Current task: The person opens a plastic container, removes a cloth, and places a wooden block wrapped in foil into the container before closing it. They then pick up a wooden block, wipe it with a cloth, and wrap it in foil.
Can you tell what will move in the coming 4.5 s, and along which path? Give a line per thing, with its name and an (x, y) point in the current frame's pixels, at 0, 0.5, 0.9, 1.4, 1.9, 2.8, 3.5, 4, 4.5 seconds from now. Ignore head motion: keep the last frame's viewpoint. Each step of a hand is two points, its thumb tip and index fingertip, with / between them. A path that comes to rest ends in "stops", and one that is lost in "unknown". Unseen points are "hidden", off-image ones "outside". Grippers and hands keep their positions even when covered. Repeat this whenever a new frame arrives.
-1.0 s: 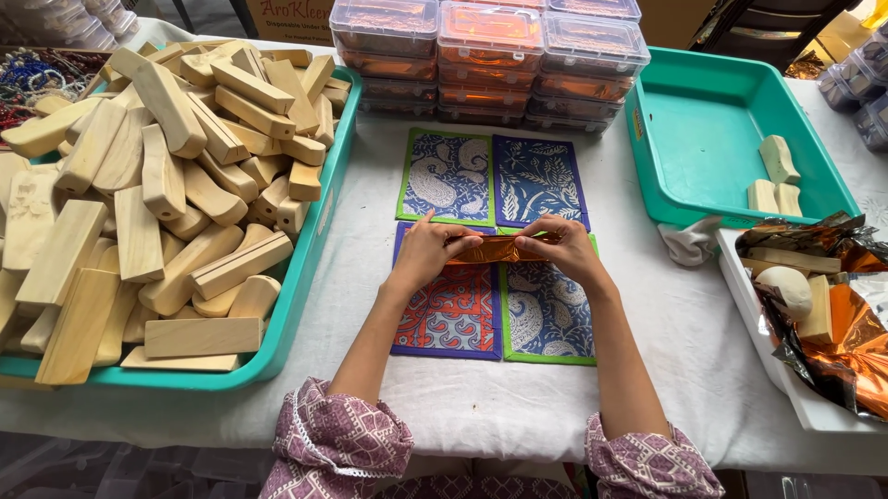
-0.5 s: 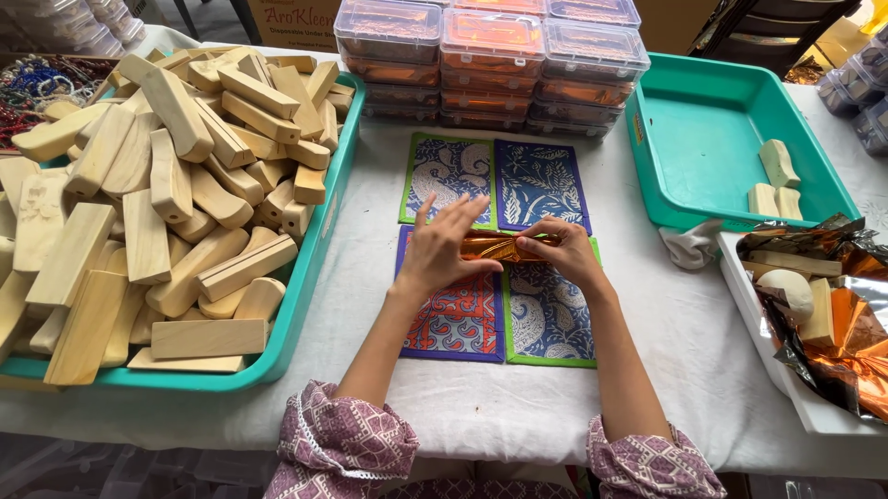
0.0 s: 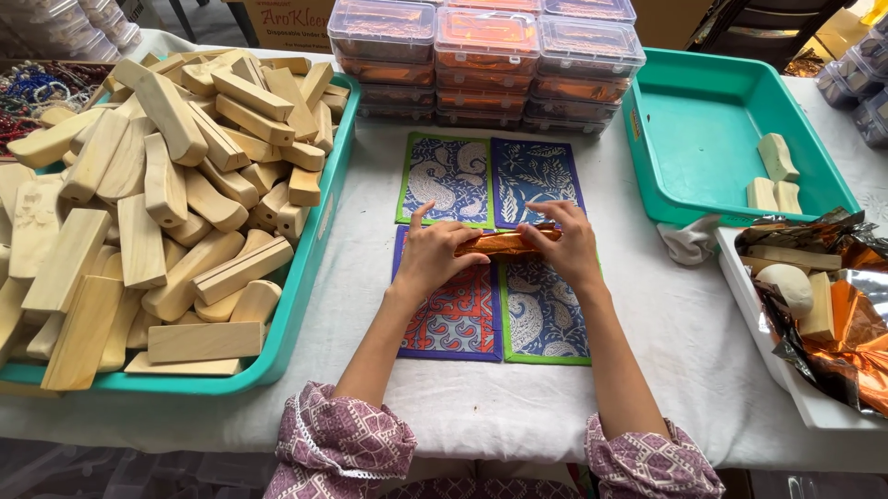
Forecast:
wooden block wrapped in copper foil: (499, 243) (502, 243) (490, 245) (485, 248) (501, 245) (497, 246) (485, 216) (497, 130) (494, 132)
left hand: (487, 263)/(480, 237) (484, 259)/(478, 234) (481, 260)/(476, 235) (441, 212)/(429, 188) (487, 257)/(482, 236) (486, 256)/(482, 235) (467, 218)/(459, 216) (484, 125)/(470, 128) (471, 123)/(463, 123)
right hand: (522, 227)/(530, 210) (548, 211)/(569, 190) (506, 254)/(503, 232) (505, 256)/(504, 234) (528, 225)/(536, 208) (515, 249)/(514, 231) (538, 207)/(546, 190) (516, 214)/(521, 200) (511, 216)/(513, 202)

